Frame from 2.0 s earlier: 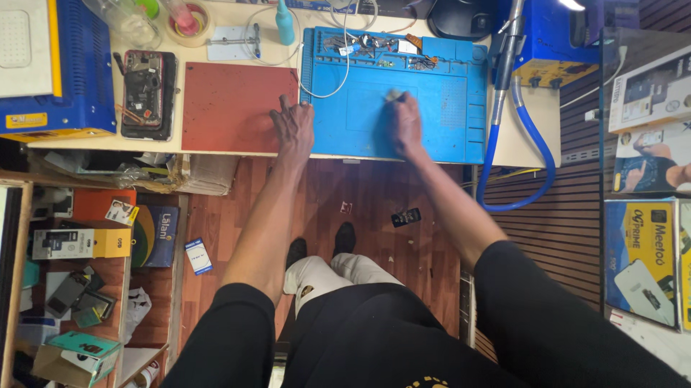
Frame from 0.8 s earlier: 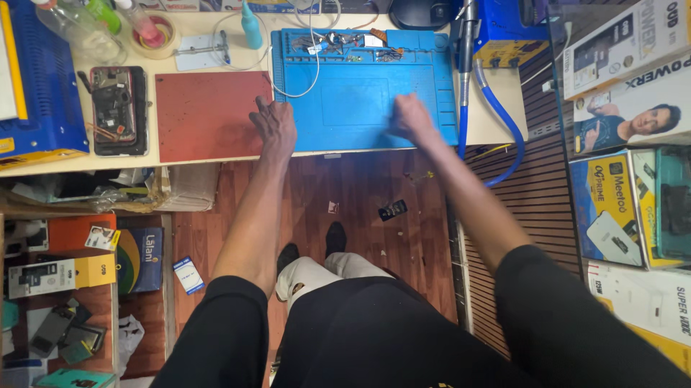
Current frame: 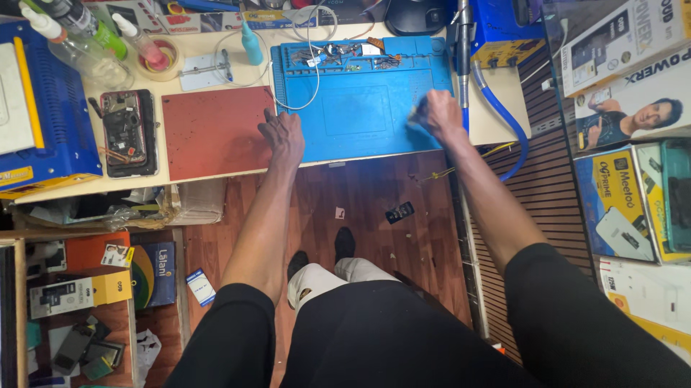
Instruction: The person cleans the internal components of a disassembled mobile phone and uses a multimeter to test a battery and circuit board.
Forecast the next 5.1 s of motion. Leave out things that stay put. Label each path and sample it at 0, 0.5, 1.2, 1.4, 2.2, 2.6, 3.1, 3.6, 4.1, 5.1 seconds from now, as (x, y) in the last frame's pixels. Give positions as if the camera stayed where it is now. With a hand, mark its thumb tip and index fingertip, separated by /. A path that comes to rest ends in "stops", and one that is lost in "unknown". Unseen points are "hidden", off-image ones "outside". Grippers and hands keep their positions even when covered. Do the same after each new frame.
crumpled grey cleaning cloth: (419, 111) (371, 119) (410, 101) (410, 101) (410, 101) (410, 101) (388, 105) (368, 60) (384, 41) (442, 61)
left hand: (291, 129)/(291, 127) (337, 116)/(338, 108) (456, 118)/(460, 111) (453, 116)/(453, 116) (441, 115)/(437, 111) (450, 110)/(453, 106) (367, 82)/(372, 79) (359, 83)/(354, 78) (365, 92)/(353, 87) (375, 93)/(361, 83)
right hand: (416, 117)/(423, 107) (371, 124)/(368, 113) (461, 134)/(468, 134) (459, 137)/(462, 137) (448, 133)/(453, 131) (462, 117)/(461, 114) (371, 128)/(372, 110) (366, 79)/(362, 73) (391, 64)/(387, 54) (436, 80)/(437, 78)

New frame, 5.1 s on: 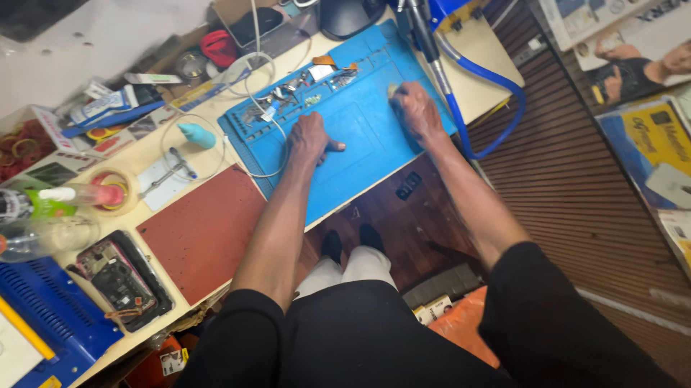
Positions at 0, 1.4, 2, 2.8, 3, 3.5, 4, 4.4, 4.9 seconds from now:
crumpled grey cleaning cloth: (394, 94) (358, 187) (332, 210) (343, 141) (337, 132) (348, 170) (338, 260) outside outside
left hand: (340, 146)/(322, 143) (323, 154)/(306, 153) (302, 162)/(292, 169) (281, 208)/(261, 201) (284, 213)/(266, 207) (330, 244)/(324, 231) (326, 273)/(312, 266) outside outside
right hand: (396, 101)/(396, 97) (379, 169)/(366, 160) (340, 198)/(328, 190) (348, 119)/(341, 109) (343, 116)/(337, 107) (351, 163)/(341, 157) (331, 238)/(328, 237) outside outside

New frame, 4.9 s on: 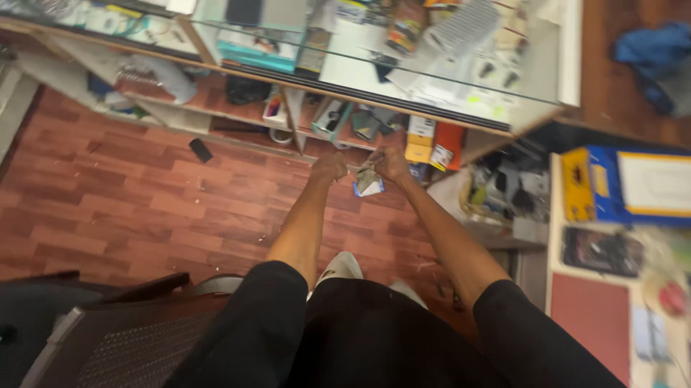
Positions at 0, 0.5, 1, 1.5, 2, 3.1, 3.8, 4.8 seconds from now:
crumpled grey cleaning cloth: (367, 177) (351, 148) (337, 123) (404, 118) (476, 190) (555, 359) (611, 321) hidden
left hand: (342, 168)/(341, 174) (303, 120)/(306, 120) (330, 129)/(337, 121) (396, 125)/(392, 128) (477, 198)/(473, 200) (562, 371)/(571, 375) (610, 328)/(603, 325) outside
right hand: (376, 164)/(371, 158) (335, 97)/(331, 89) (342, 119)/(336, 112) (404, 122)/(401, 112) (493, 196)/(503, 182) outside (625, 341)/(620, 338) outside

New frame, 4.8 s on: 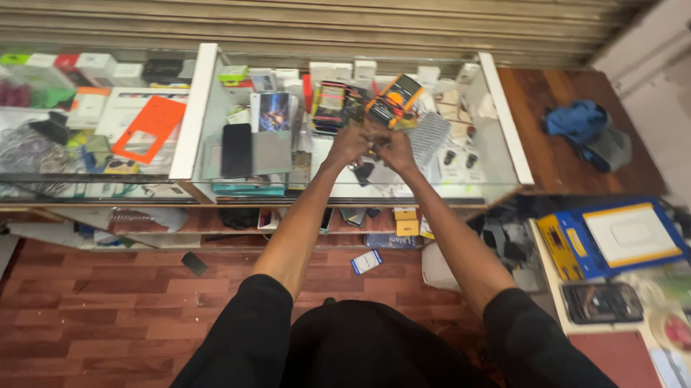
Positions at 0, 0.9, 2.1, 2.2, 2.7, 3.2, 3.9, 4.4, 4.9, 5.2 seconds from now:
phone with pink rubber band: (331, 100) (328, 75) (320, 67) (310, 66) (272, 90) (270, 86) hidden hidden hidden hidden
black phone bundle with pink and yellow bands: hidden hidden (324, 111) (324, 111) (317, 88) (316, 93) (281, 76) (254, 87) (254, 87) hidden
black phone with two pink bands: hidden hidden hidden hidden hidden hidden (320, 108) (317, 100) (306, 90) (282, 102)
left hand: (369, 149)/(371, 144) (307, 92)/(311, 94) (299, 73)/(301, 73) (294, 64)/(304, 70) (273, 86)/(266, 89) (300, 91)/(301, 87) (269, 71)/(268, 68) (283, 84)/(284, 80) (297, 90)/(297, 88) (280, 96)/(270, 92)
right hand: (373, 146)/(370, 139) (306, 100)/(320, 68) (331, 74)/(321, 61) (325, 67)/(311, 62) (320, 92)/(331, 80) (313, 105)/(333, 94) (316, 76)/(314, 72) (312, 103)/(335, 92) (314, 90)/(319, 83) (362, 64)/(355, 56)

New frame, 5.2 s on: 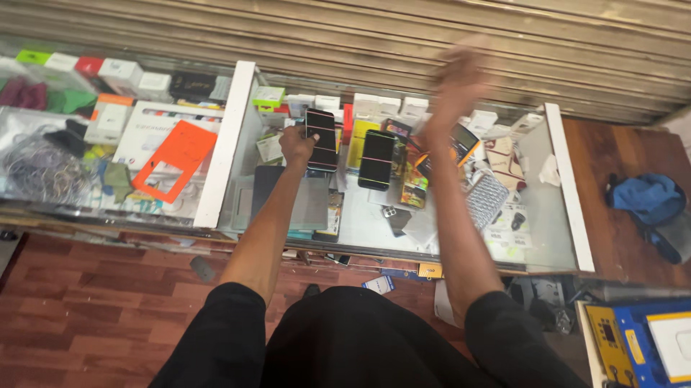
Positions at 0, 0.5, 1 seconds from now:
black phone with two pink bands: (321, 140) (323, 141) (307, 125)
left hand: (320, 135)/(309, 129) (354, 139)/(352, 135) (370, 144)/(355, 144)
right hand: (415, 111)/(407, 100) (438, 145)/(433, 139) (432, 140)/(431, 134)

